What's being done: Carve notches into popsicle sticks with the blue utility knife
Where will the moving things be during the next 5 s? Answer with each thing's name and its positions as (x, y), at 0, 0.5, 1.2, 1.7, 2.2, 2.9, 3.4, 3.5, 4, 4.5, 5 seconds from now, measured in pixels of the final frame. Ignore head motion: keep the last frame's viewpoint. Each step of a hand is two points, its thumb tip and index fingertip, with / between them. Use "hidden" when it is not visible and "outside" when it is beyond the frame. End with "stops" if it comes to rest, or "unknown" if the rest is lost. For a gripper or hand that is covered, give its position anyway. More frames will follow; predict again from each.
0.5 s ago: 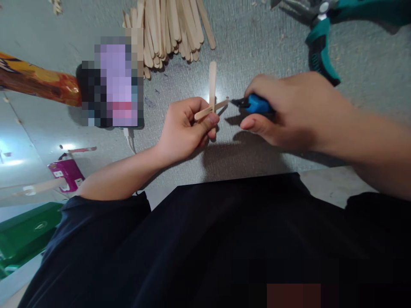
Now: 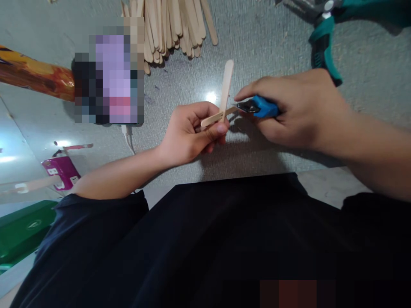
blue utility knife: (265, 108) (259, 107) (254, 114) (253, 113) (253, 115) (249, 129) (251, 127) (256, 121) stops
notched popsicle stick: (226, 91) (221, 83) (222, 87) (222, 86) (221, 86) (221, 108) (226, 103) (220, 98) (224, 95) (224, 94) (228, 96)
popsicle stick with a slot: (222, 115) (219, 108) (220, 112) (218, 114) (218, 113) (222, 130) (224, 127) (220, 125) stops
left hand: (244, 123)/(220, 132) (241, 114)/(218, 127) (237, 118)/(219, 130) (237, 118)/(217, 131) (235, 116)/(217, 129) (249, 152)/(216, 147) (253, 139)/(210, 146) (251, 134)/(210, 143) (248, 131)/(215, 140) (242, 132)/(217, 143) (244, 136)/(218, 145)
right hand: (247, 114)/(231, 100) (244, 119)/(241, 98) (243, 127)/(242, 107) (243, 126)/(241, 108) (234, 122)/(241, 108) (230, 139)/(243, 126) (227, 136)/(243, 125) (231, 129)/(245, 119) (232, 127)/(246, 119) (244, 136)/(256, 121) (242, 136)/(261, 124)

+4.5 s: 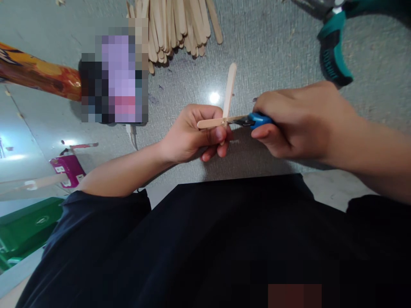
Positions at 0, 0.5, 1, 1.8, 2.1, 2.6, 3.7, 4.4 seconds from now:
blue utility knife: (259, 120) (258, 122) (255, 127) (304, 87) (312, 66) (345, 45) (306, 61) (249, 113)
notched popsicle stick: (229, 93) (234, 95) (230, 104) (215, 83) (186, 62) (243, 92) (197, 104) (207, 89)
popsicle stick with a slot: (225, 121) (225, 123) (225, 128) (236, 113) (244, 96) (230, 81) stops
left hand: (247, 132)/(221, 142) (250, 136)/(222, 144) (245, 142)/(223, 151) (246, 125)/(218, 136) (220, 97)/(205, 123) (243, 112)/(232, 123) (206, 93)/(211, 120) (209, 91)/(212, 125)
right hand: (249, 136)/(261, 121) (247, 136)/(266, 124) (232, 135)/(253, 131) (253, 110)/(276, 117) (261, 97)/(278, 100) (265, 77)/(271, 52) (271, 79)/(264, 76) (238, 127)/(233, 103)

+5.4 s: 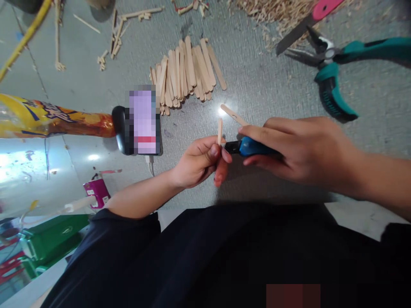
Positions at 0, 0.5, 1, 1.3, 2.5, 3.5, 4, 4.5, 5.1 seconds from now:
notched popsicle stick: (220, 134) (221, 140) (220, 142) (220, 138) (222, 137) (226, 146) (223, 141) (220, 138) (222, 141)
left hand: (221, 142)/(224, 161) (226, 146)/(225, 170) (230, 149)/(225, 171) (228, 144)/(223, 163) (227, 143)/(223, 167) (233, 156)/(223, 178) (232, 154)/(224, 170) (227, 146)/(223, 164) (229, 154)/(224, 170)

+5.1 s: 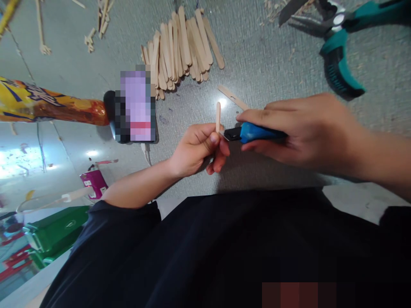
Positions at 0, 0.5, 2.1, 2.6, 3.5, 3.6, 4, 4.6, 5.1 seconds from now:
notched popsicle stick: (218, 120) (220, 122) (220, 128) (218, 120) (219, 117) (219, 117) (222, 116) (224, 116) (223, 120)
left hand: (226, 131)/(222, 153) (227, 137)/(223, 156) (231, 138)/(215, 146) (226, 131)/(216, 142) (225, 124)/(217, 139) (225, 123)/(217, 139) (224, 121)/(214, 136) (224, 123)/(213, 137) (227, 125)/(214, 141)
right hand: (245, 147)/(237, 126) (243, 145)/(237, 128) (242, 150)/(248, 146) (238, 145)/(245, 128) (244, 145)/(247, 128) (244, 145)/(246, 129) (248, 144)/(249, 134) (248, 144)/(249, 133) (248, 146)/(247, 131)

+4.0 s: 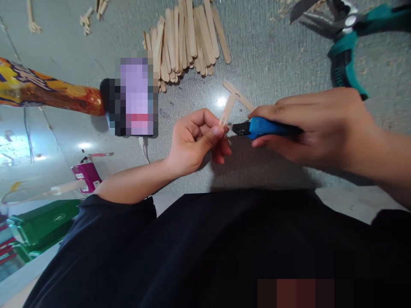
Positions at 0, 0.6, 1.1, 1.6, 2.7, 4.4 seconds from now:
notched popsicle stick: (227, 112) (228, 113) (228, 116) (226, 128) (220, 111) (225, 124)
left hand: (230, 117)/(217, 133) (230, 119)/(216, 134) (233, 122)/(216, 138) (241, 147)/(213, 149) (229, 119)/(219, 134) (237, 133)/(219, 144)

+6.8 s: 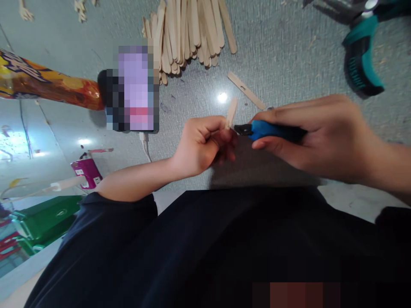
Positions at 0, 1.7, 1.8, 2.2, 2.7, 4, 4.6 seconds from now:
blue utility knife: (266, 130) hidden hidden (274, 116) (270, 124) (267, 134) (266, 125)
notched popsicle stick: (231, 115) (233, 121) (232, 119) (229, 111) (230, 109) (234, 124) (230, 114)
left hand: (247, 124)/(233, 148) (250, 129)/(235, 149) (248, 126)/(234, 148) (236, 117)/(231, 142) (241, 117)/(234, 141) (250, 134)/(234, 154) (240, 119)/(231, 143)

